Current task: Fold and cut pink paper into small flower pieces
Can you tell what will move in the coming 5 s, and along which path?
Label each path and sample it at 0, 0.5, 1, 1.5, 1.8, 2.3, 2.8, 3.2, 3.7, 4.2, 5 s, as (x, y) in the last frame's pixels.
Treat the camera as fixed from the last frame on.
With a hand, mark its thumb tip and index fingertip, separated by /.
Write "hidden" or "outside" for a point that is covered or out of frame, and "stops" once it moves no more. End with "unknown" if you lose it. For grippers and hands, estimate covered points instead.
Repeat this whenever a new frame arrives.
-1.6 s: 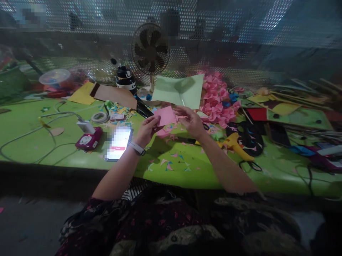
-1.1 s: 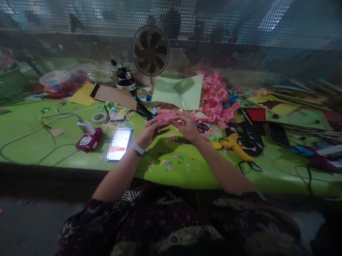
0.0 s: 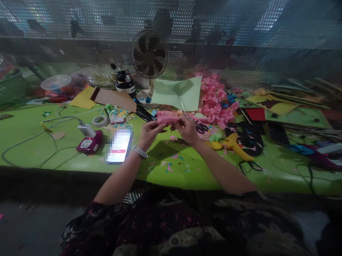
left hand: (168, 124)/(166, 123) (167, 123)/(160, 122) (167, 123)/(157, 109) (166, 122)/(160, 111) (167, 123)/(161, 112) (165, 122)/(160, 112) (165, 122)/(160, 112) (168, 125)/(163, 114) (169, 127)/(164, 116) (169, 128)/(164, 118) (148, 112)/(153, 114)

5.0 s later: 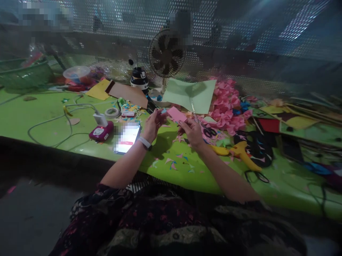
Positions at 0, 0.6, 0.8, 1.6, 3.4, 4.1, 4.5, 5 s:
pink paper piece: (176, 115) (177, 123) (176, 124) (178, 125) (168, 119) (170, 121) (170, 120) (173, 119)
black-handled scissors: (207, 131) (207, 131) (207, 131) (207, 131) hidden (208, 130) (202, 121) (186, 129)
left hand: (160, 109)/(164, 112) (176, 125)/(175, 125) (178, 127)/(178, 126) (180, 130)/(181, 128) (174, 118)/(170, 122) (176, 121)/(172, 124) (175, 119)/(172, 122) (177, 119)/(174, 122)
right hand: (177, 121)/(180, 127) (177, 129)/(175, 129) (176, 125)/(177, 125) (177, 125)/(180, 126) unknown

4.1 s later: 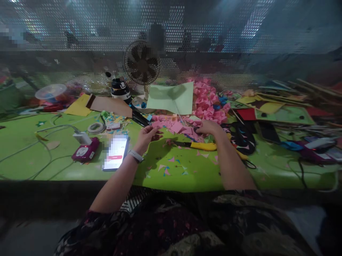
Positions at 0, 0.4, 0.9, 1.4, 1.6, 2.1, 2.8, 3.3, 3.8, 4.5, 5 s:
black-handled scissors: (193, 129) (184, 123) (172, 134) (173, 136) (173, 135) (172, 135) (173, 136) (172, 136) (173, 137) (183, 127) (192, 122)
right hand: (197, 132)/(201, 134) (181, 123)/(185, 123) (169, 140)/(173, 142) (170, 140)/(174, 141) (170, 139)/(175, 142) (168, 142)/(175, 141) (169, 142)/(176, 141) (168, 142)/(176, 142) (168, 142)/(177, 142) (182, 130)/(188, 131) (192, 125)/(196, 127)

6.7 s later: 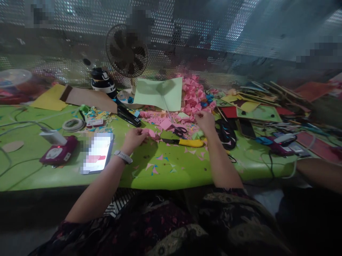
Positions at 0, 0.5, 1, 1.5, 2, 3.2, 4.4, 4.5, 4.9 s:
pink paper piece: hidden (151, 137) (151, 138) (151, 137) (151, 138) (150, 136) (143, 131) (145, 133) (146, 133)
light green paper sheet: (159, 93) (159, 93) (159, 93) (159, 93) (161, 86) (162, 78) (156, 91) (156, 91) (160, 88)
right hand: (195, 115)/(193, 116) (200, 129)/(196, 126) (194, 121)/(192, 120) (176, 113)/(171, 113) (164, 101)/(159, 97) (166, 98)/(171, 90) (150, 112)/(151, 112) (150, 110)/(151, 110) (155, 97)/(160, 100)

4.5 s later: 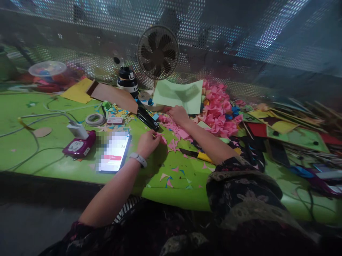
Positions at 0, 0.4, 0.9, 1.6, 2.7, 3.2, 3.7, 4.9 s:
pink paper piece: (161, 138) (162, 138) (162, 138) (161, 139) (174, 135) (175, 140) stops
left hand: (160, 136)/(158, 138) (159, 136)/(158, 137) (160, 136)/(158, 138) (160, 136)/(157, 139) (175, 135)/(172, 136) (175, 139)/(172, 138) (179, 139)/(178, 139) (178, 140)/(174, 136)
right hand: (169, 114)/(169, 114) (177, 102)/(180, 105) (181, 109)/(181, 111) (199, 130)/(202, 130) (177, 138)/(180, 136) (179, 144)/(174, 144) (179, 139)/(180, 140) (179, 138)/(182, 142)

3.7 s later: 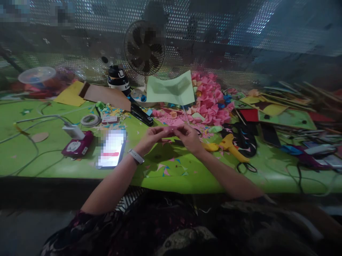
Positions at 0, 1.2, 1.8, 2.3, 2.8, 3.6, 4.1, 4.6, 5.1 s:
pink paper piece: (170, 130) (169, 131) (169, 130) (168, 131) (168, 133) (170, 134) stops
left hand: (171, 130)/(172, 131) (171, 131)/(168, 129) (170, 131)/(165, 125) (168, 126)/(164, 128) (170, 132)/(164, 134) (172, 136)/(172, 135) (173, 136)/(172, 135) (173, 138)/(170, 138) (174, 135)/(171, 138)
right hand: (172, 131)/(174, 132) (172, 129)/(176, 134) (170, 133)/(171, 136) (169, 134)/(171, 139) (171, 138)/(168, 138) (172, 132)/(173, 134) (171, 133)/(173, 134) (170, 133)/(176, 139) (172, 131)/(177, 138)

